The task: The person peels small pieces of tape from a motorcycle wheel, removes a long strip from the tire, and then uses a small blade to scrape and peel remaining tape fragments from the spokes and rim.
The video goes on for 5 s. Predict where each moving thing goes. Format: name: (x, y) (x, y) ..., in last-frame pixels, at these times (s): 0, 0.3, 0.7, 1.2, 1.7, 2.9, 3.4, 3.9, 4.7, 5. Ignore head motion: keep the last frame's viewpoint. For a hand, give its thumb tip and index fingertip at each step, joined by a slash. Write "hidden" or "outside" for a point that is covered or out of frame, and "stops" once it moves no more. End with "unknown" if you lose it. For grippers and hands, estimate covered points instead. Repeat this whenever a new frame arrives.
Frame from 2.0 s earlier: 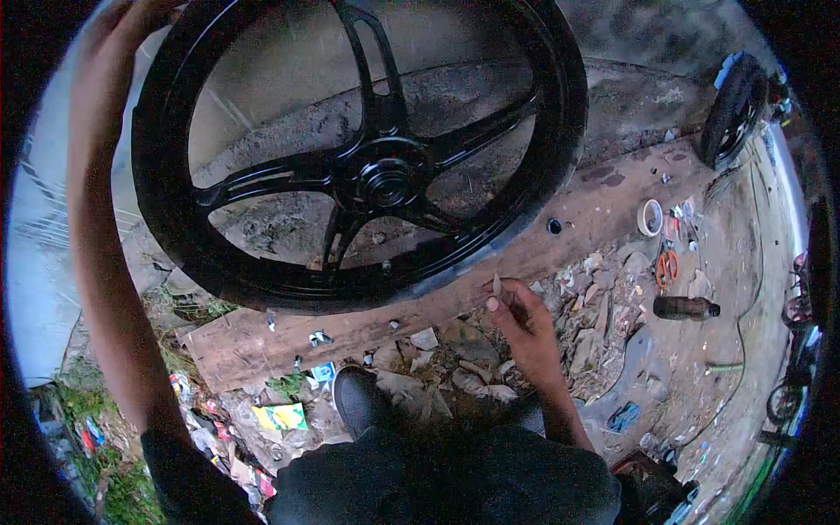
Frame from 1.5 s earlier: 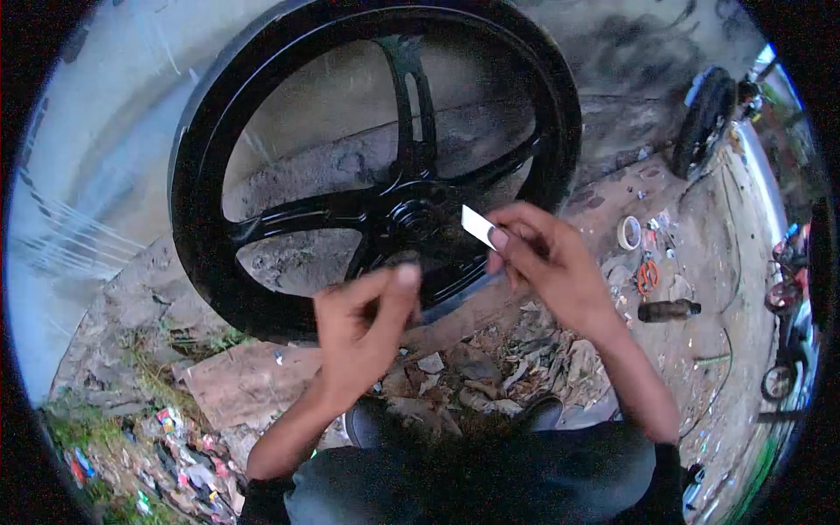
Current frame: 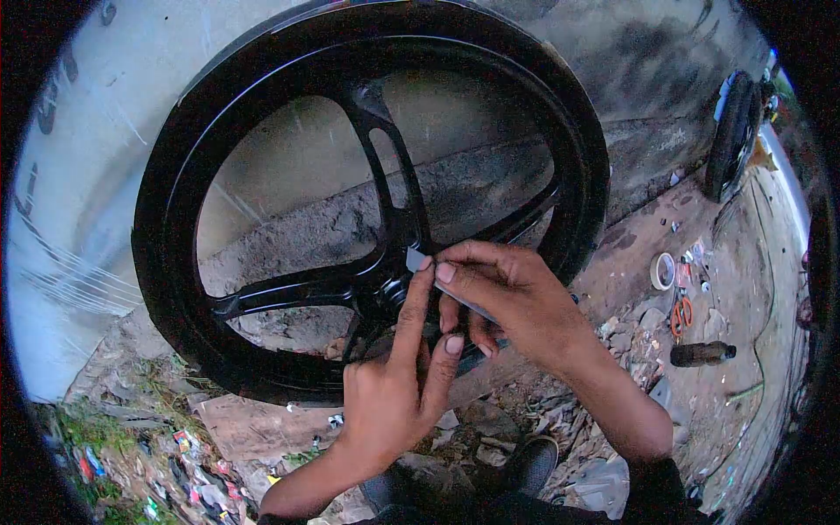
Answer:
small metal cutter blade: (440, 277) (439, 277) (435, 273) (431, 263) (433, 272) (431, 261) (435, 272) stops
right hand: (445, 269)/(432, 285) (444, 265)/(431, 284) (445, 269)/(428, 276) (448, 265)/(430, 267) (445, 269)/(429, 280) (450, 263)/(432, 264) (448, 265)/(434, 280) (444, 264)/(428, 276) stops

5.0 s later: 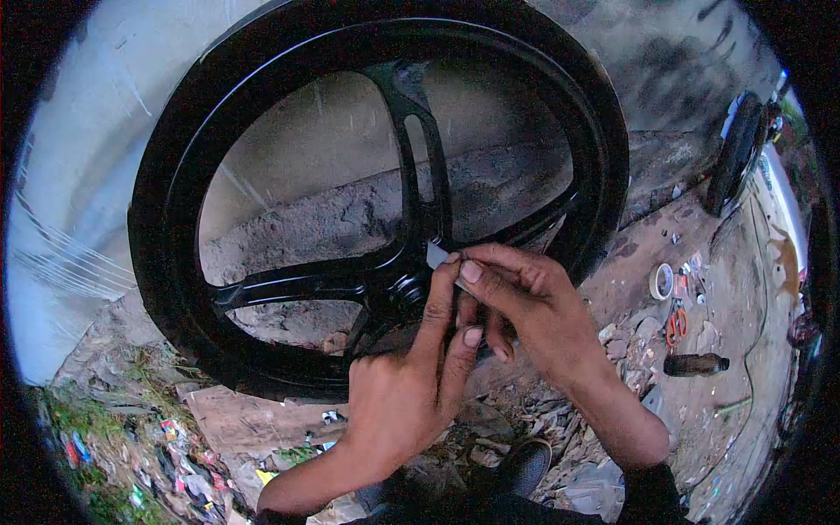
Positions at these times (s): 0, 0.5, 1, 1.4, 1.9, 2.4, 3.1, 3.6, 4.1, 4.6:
small metal cutter blade: (453, 268) (453, 263) (455, 269) (453, 268) (451, 268) (455, 271) (452, 268) (452, 267) (457, 261) (528, 351)
left hand: (468, 338)/(437, 261) (468, 339)/(441, 258) (468, 343)/(441, 264) (465, 338)/(438, 261) (461, 338)/(440, 261) (465, 342)/(444, 263) (471, 338)/(434, 258) (471, 336)/(437, 259) (471, 337)/(445, 258) (406, 275)/(404, 253)
right hand: (469, 268)/(448, 271) (471, 263)/(448, 265) (470, 271)/(448, 276) (469, 267)/(446, 273) (467, 271)/(445, 269) (472, 273)/(448, 273) (465, 265)/(447, 275) (466, 267)/(445, 273) (475, 262)/(451, 265) (538, 348)/(518, 351)

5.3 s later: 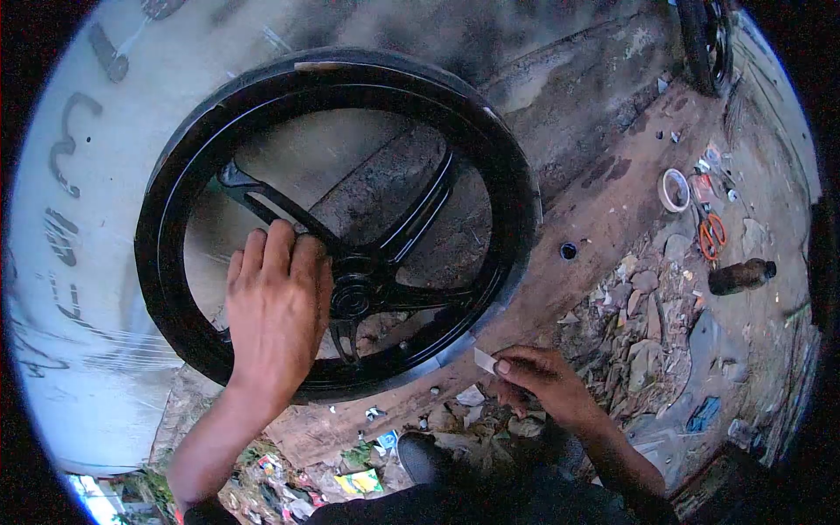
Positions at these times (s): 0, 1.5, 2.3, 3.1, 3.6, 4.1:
small metal cutter blade: (493, 366) (369, 305) (353, 298) stops
left hand: (317, 270)/(309, 253) (300, 309)/(294, 270) (322, 326)/(313, 282) stops
right hand: (502, 365)/(492, 373) (353, 289)/(357, 291) (333, 277)/(337, 286) stops

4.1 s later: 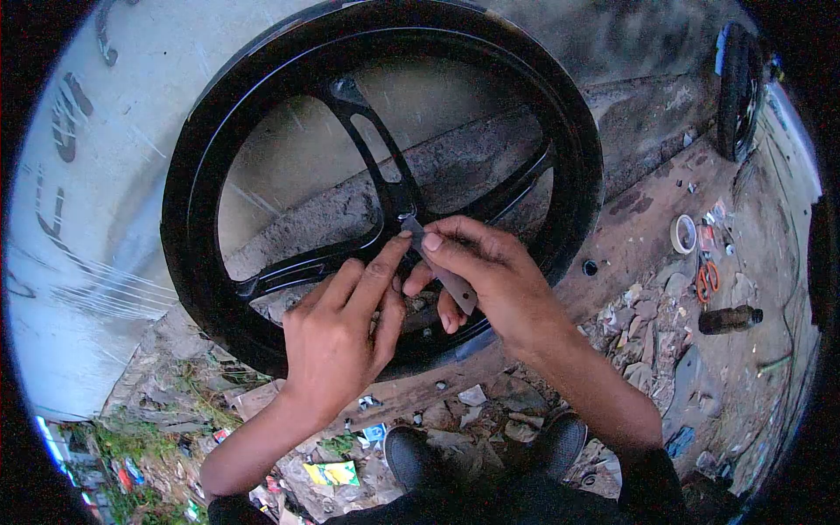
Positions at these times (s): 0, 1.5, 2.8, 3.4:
small metal cutter blade: (440, 265) (527, 366) stops
left hand: (386, 292)/(401, 238) (405, 225)/(403, 215) (399, 226)/(403, 200) (404, 224)/(402, 199)
right hand: (430, 236)/(414, 247) (534, 363)/(520, 364) stops

